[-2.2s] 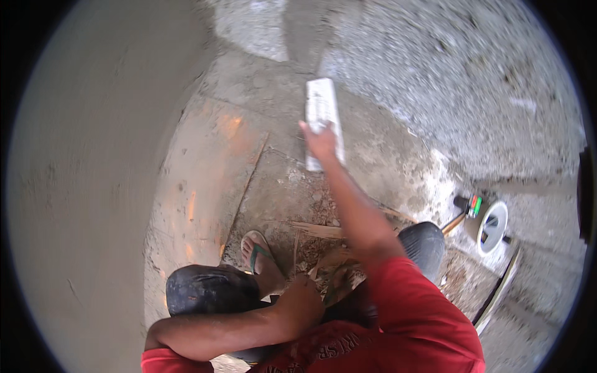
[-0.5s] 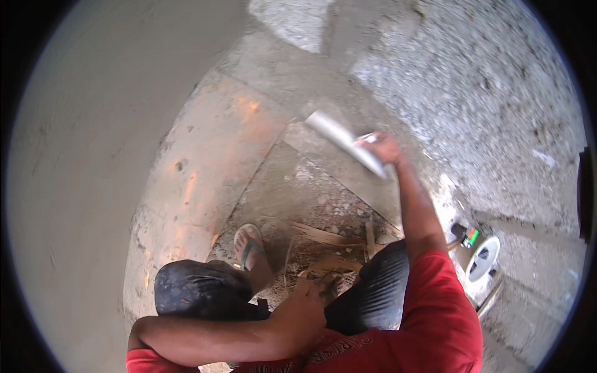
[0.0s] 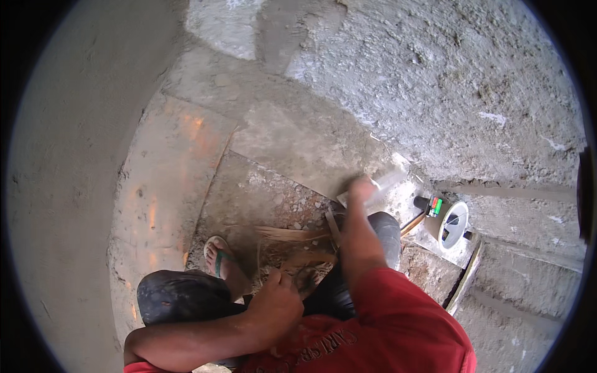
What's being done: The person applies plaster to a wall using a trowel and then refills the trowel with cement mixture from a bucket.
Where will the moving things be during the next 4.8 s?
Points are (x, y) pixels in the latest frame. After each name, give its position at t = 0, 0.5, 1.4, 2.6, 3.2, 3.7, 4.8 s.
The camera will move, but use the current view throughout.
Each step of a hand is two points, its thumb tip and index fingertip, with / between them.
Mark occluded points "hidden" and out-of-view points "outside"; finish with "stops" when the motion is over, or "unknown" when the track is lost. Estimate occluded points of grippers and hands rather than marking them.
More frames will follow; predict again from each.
white plastering trowel: (375, 186) (347, 168) (273, 147) (211, 105) (206, 85) (200, 95) (214, 132)
orange-streaked plywood board: (168, 191) (168, 191) (168, 191) (168, 191) (168, 191) (141, 197) (142, 191)
left hand: (285, 311)/(275, 302) (276, 308)/(269, 300) (286, 315)/(281, 305) (276, 325)/(268, 311) (259, 318)/(254, 302) (256, 302)/(255, 279) (160, 248)/(159, 240)
right hand: (339, 176)/(341, 178) (340, 165)/(334, 171) (268, 155)/(281, 148) (207, 95)/(221, 95) (200, 76)/(218, 82) (208, 86)/(218, 98) (200, 110)/(212, 114)

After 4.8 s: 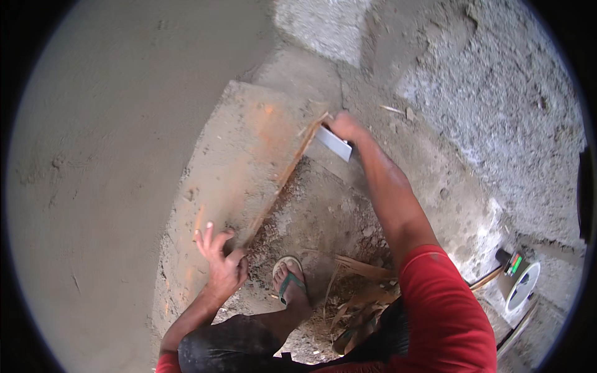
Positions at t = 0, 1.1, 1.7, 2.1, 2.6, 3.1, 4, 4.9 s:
white plastering trowel: (334, 142) (304, 88) (344, 116) (353, 178) (417, 170) (460, 317) (229, 372) outside
left hand: (244, 256)/(246, 250) (279, 245)/(277, 210) (274, 248)/(272, 212) (273, 247)/(272, 210) (290, 238)/(288, 195) outside/(291, 366) outside outside
right hand: (322, 115)/(333, 121) (315, 78)/(328, 88) (358, 113)/(364, 128) (366, 173)/(379, 176) (426, 179)/(428, 183) (459, 332)/(467, 311) outside outside

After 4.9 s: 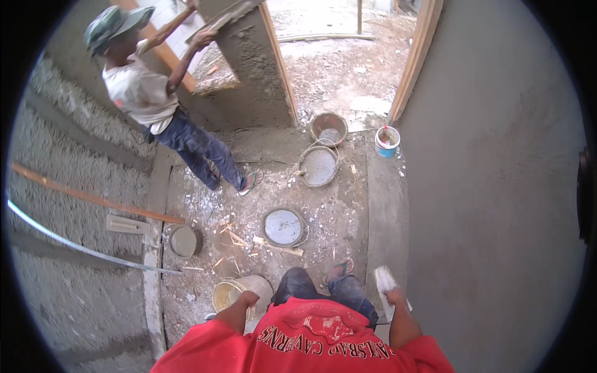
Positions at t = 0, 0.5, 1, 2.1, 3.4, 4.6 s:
white plastering trowel: (386, 287) (402, 241) (344, 301) (294, 335) outside outside
reddish mortar bucket with yellow handle: (328, 129) (328, 129) (329, 130) (393, 195) outside outside
left hand: (253, 302)/(255, 300) (336, 159)/(334, 157) (347, 138)/(350, 138) (408, 179)/(411, 173) outside outside
right hand: (379, 293)/(388, 294) (396, 246)/(402, 250) (338, 299)/(350, 311) (296, 327)/(291, 333) outside outside

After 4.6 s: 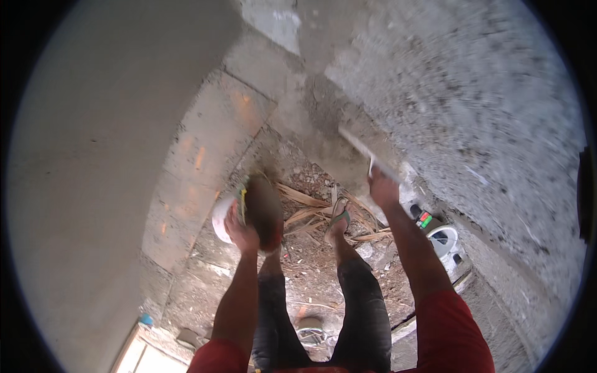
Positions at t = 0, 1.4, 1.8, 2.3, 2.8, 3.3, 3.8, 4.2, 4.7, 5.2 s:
white plastering trowel: (370, 157) (315, 152) (314, 99) (334, 155) (286, 106) (251, 138) (272, 99) (212, 129) (197, 151) (221, 181)
reddish mortar bucket with yellow handle: (250, 214) (268, 167) (269, 162) (261, 171) (262, 220) (256, 228) stops
left hand: (245, 217)/(234, 204) (260, 168)/(237, 162) (267, 162)/(251, 153) (263, 191)/(247, 180) (271, 255)/(275, 255) (309, 280)/(311, 281) (297, 276)/(301, 277) (295, 272)/(298, 274) (286, 272)/(291, 274) (275, 275)/(282, 260)
right hand: (364, 177)/(372, 165) (313, 169)/(320, 168) (315, 110)/(319, 104) (326, 173)/(332, 166) (270, 128)/(281, 125) (242, 143)/(251, 150) (255, 109)/(264, 112) (210, 133)/(221, 126) (199, 167)/(203, 158) (212, 197)/(215, 190)

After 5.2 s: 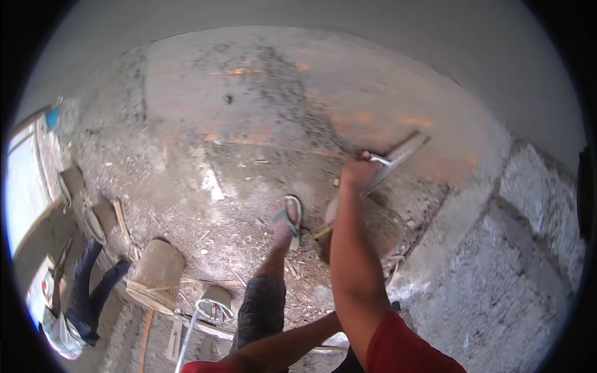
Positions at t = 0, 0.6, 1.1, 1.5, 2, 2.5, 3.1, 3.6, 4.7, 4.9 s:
white plastering trowel: (392, 162) (397, 108) (365, 91) (338, 102) (443, 226) (417, 198) (350, 138) (258, 157) (270, 36) (255, 85)
reddish mortar bucket with yellow handle: (366, 233) (366, 233) (366, 233) (366, 233) (358, 232) (219, 224) (207, 187) (209, 184) (183, 191) (172, 183)
left hand: (376, 325)/(381, 311) (380, 324)/(392, 312) (381, 320)/(390, 305) (353, 254)/(338, 232) (330, 240)/(321, 231) (208, 240)/(205, 235) (199, 204)/(197, 202) (204, 202)/(195, 202) (181, 218)/(173, 209) (170, 207)/(164, 202)
right hand: (355, 148)/(364, 148) (355, 112)/(366, 115) (315, 106)/(322, 106) (323, 132)/(335, 121) (422, 246)/(430, 237) (394, 197)/(401, 200) (332, 156)/(346, 154) (264, 167)/(275, 151) (263, 65)/(279, 58) (252, 105)/(263, 95)

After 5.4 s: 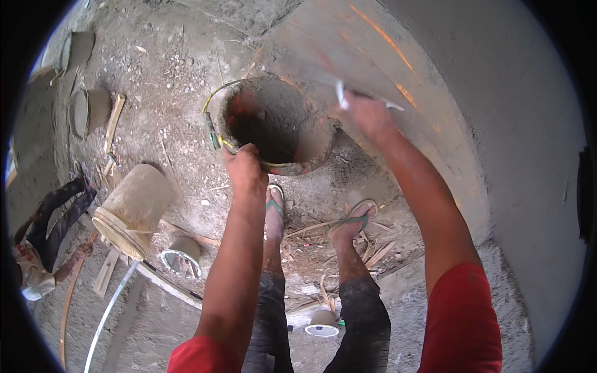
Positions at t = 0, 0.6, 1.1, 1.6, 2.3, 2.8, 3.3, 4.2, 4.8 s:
white plastering trowel: (353, 91) (366, 95) (368, 164) (336, 244) (313, 239) (315, 238) (311, 239) (316, 233) (332, 243)
reddish mortar bucket with yellow handle: (274, 125) (276, 126) (250, 171) (250, 171) (250, 171) (250, 171) (250, 171) (250, 171) (263, 163)
left hand: (255, 147)/(238, 133) (256, 151)/(237, 138) (221, 207)/(211, 205) (274, 157)/(245, 140) (268, 160)/(267, 166) (215, 223)/(205, 209) (249, 161)/(243, 161) (241, 188)/(236, 188) (225, 184)/(224, 181)
right hand: (347, 98)/(354, 89) (355, 116)/(360, 111) (351, 190)/(363, 187) (337, 259)/(333, 262) (311, 250)/(306, 256) (312, 246)/(306, 251) (313, 249)/(308, 255) (315, 242)/(310, 249) (324, 253)/(323, 257)

